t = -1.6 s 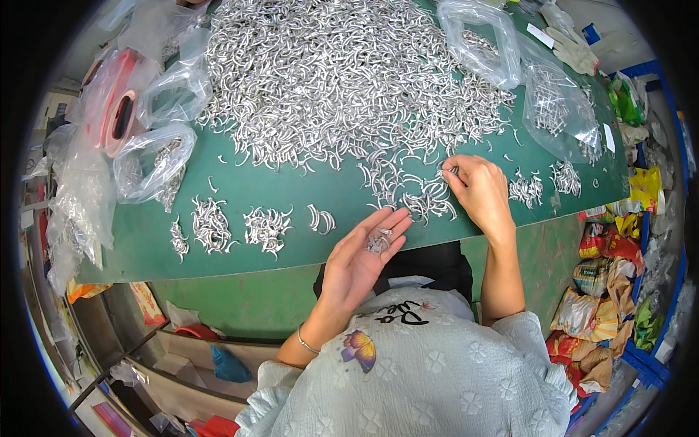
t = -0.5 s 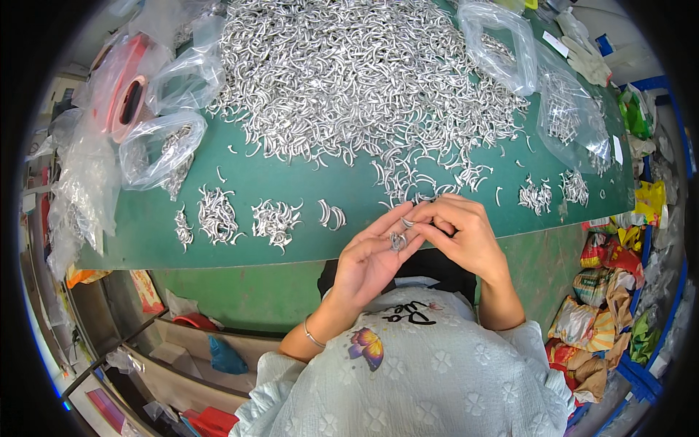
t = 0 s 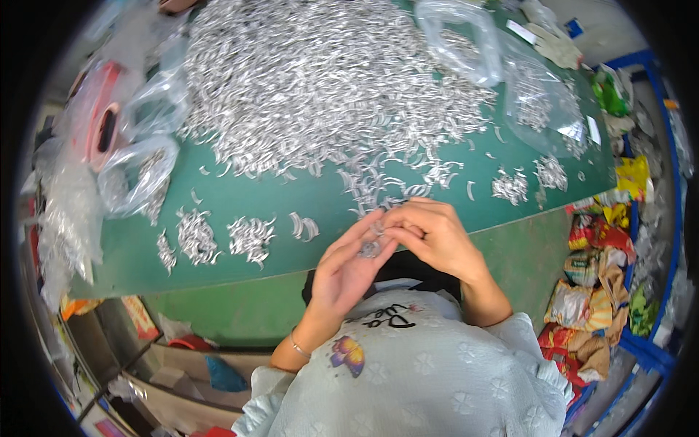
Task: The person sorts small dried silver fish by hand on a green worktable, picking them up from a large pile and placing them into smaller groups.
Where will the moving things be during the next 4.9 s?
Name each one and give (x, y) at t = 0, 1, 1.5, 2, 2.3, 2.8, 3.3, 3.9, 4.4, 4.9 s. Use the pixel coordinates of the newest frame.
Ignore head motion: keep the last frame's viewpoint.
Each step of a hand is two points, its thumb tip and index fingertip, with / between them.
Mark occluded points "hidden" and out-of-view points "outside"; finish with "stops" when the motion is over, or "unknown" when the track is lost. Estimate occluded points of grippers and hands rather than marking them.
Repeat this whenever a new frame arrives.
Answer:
small handful of silver fish: (369, 249) (379, 248) (388, 257) (390, 259) (392, 258) (393, 260) (387, 256) (396, 255) stops
single curved silver fish: (379, 231) hidden hidden hidden hidden (409, 241) hidden hidden hidden hidden
pinch of a few silver fish: hidden hidden hidden hidden hidden hidden hidden hidden (473, 200) (440, 181)
left hand: (354, 241)/(377, 210) (368, 240)/(390, 216) (379, 247)/(401, 221) (382, 248)/(402, 222) (386, 250)/(403, 222) (389, 247)/(409, 224) (380, 243)/(400, 226) (390, 240)/(408, 225) (398, 231)/(416, 216) (392, 232)/(413, 218)
right hand: (390, 231)/(391, 224) (390, 238)/(375, 225) (401, 244)/(386, 236) (404, 250)/(394, 242) (404, 249)/(398, 242) (420, 240)/(423, 235) (495, 173)/(502, 169) (471, 155)/(482, 152) (448, 194)/(452, 194) (453, 174)/(429, 162)

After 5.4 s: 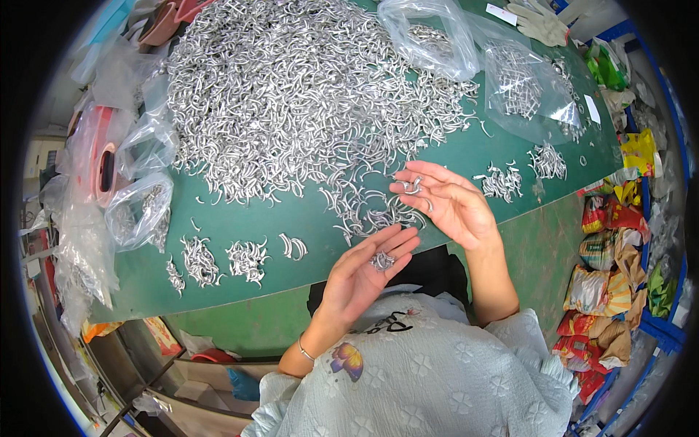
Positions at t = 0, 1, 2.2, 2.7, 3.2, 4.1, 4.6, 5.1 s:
small handful of silver fish: (381, 261) (381, 259) (253, 293) hidden hidden hidden hidden hidden
pinch of a few silver fish: (412, 186) (432, 179) hidden hidden hidden hidden hidden hidden
single curved silver fish: hidden hidden hidden hidden hidden (343, 211) (333, 222) (324, 232)
left hand: (371, 243)/(399, 226) (364, 236)/(398, 223) (228, 279)/(247, 277) (257, 240)/(255, 233) (289, 257)/(273, 241) (349, 271)/(342, 259) (366, 268)/(364, 251) (361, 268)/(360, 251)
right hand: (433, 182)/(405, 166) (442, 171)/(419, 175) (355, 244)/(346, 233) (384, 217)/(382, 212) (360, 222)/(342, 195) (358, 219)/(353, 204) (345, 215)/(337, 208) (336, 228)/(329, 219)

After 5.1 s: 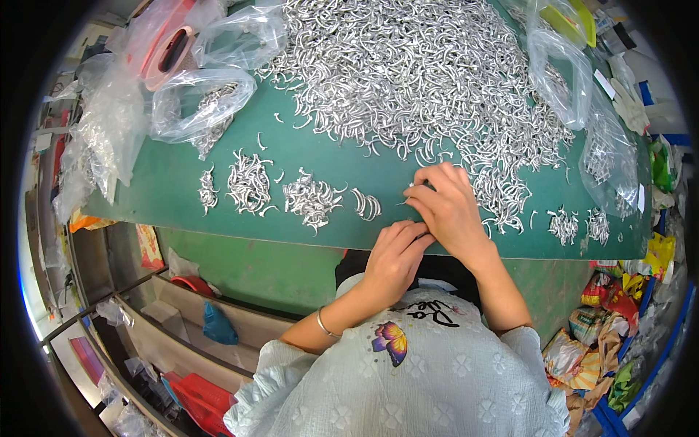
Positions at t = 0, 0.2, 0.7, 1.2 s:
single curved silver fish: (402, 203) (411, 215) hidden hidden
right hand: (415, 204)/(414, 193) (422, 217)/(424, 211) (438, 212)/(444, 208) (454, 191)/(458, 174)

